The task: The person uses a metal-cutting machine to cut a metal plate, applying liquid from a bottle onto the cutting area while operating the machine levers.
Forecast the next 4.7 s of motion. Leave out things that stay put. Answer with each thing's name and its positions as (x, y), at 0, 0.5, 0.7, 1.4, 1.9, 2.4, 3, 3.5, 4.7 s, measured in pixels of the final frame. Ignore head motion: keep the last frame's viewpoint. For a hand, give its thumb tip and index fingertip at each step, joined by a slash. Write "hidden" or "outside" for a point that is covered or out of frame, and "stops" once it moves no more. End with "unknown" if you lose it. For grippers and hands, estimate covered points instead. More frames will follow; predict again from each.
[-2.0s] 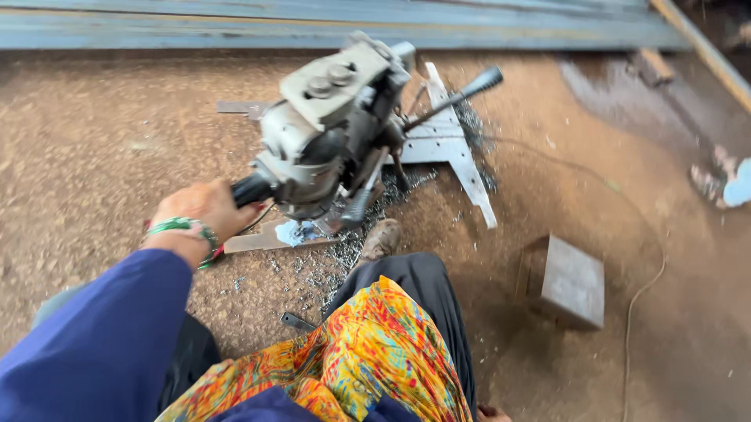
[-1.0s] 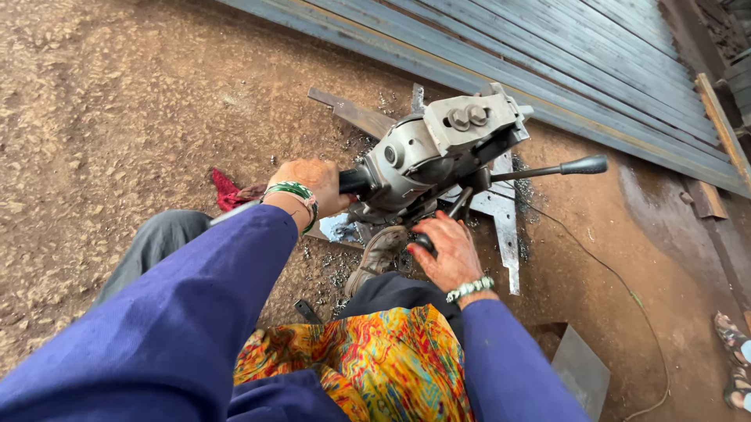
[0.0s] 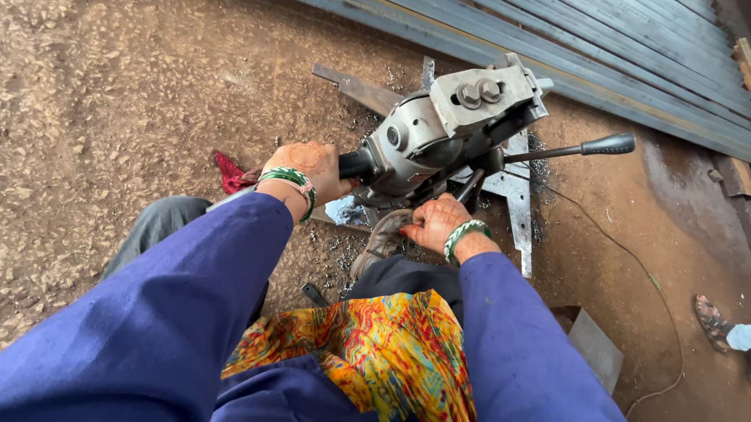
right hand: (406, 233)/(424, 229) (409, 229)/(426, 229) (408, 222)/(424, 223) (407, 220)/(422, 222) (415, 201)/(426, 204) (467, 199)/(450, 201) (441, 189)/(441, 195) (439, 189)/(440, 196) (441, 192)/(439, 200)

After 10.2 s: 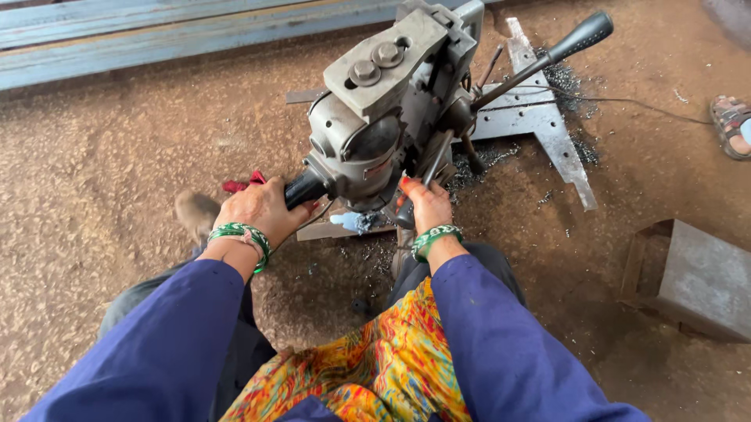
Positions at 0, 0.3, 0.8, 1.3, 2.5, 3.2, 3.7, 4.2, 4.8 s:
right hand: (405, 179)/(404, 182) (423, 175)/(420, 181) (427, 174)/(425, 178) (421, 178)/(429, 181) (417, 176)/(422, 182) (418, 175)/(425, 182) (418, 174)/(423, 182) (418, 177)/(426, 186) (420, 173)/(421, 183)

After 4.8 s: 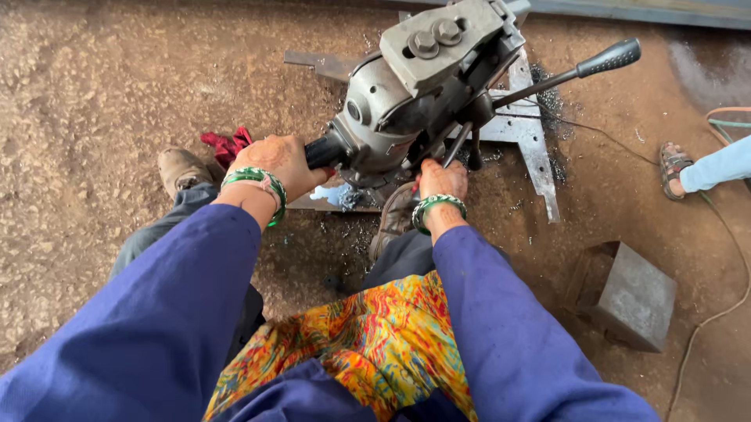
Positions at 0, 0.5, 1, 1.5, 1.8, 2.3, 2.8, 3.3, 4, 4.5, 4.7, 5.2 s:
right hand: (427, 160)/(425, 169) (425, 160)/(432, 171) (426, 162)/(428, 171) (428, 159)/(432, 168) (428, 159)/(431, 170) (427, 162)/(435, 173) (427, 159)/(432, 174) (427, 158)/(430, 170) (431, 159)/(446, 168) (429, 160)/(431, 173) stops

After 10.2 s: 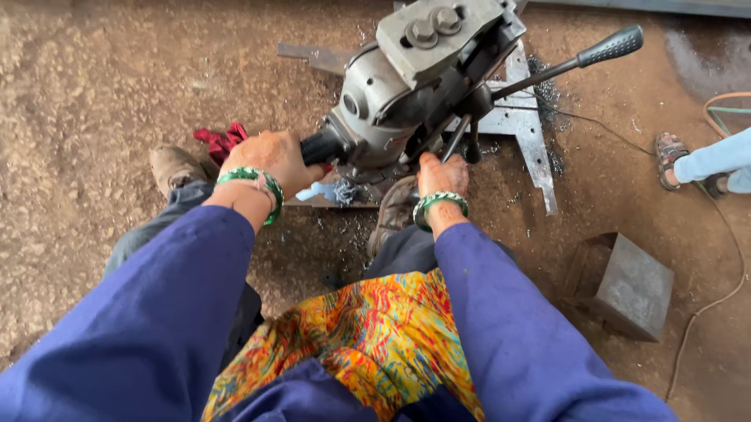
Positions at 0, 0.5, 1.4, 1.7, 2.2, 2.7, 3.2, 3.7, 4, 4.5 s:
left hand: (323, 171)/(293, 155) (325, 168)/(292, 160) (324, 168)/(296, 153) (324, 168)/(293, 156) (327, 163)/(292, 152) (330, 163)/(295, 152) (327, 167)/(298, 151) (328, 166)/(294, 157) (328, 166)/(292, 158) (328, 164)/(306, 143)

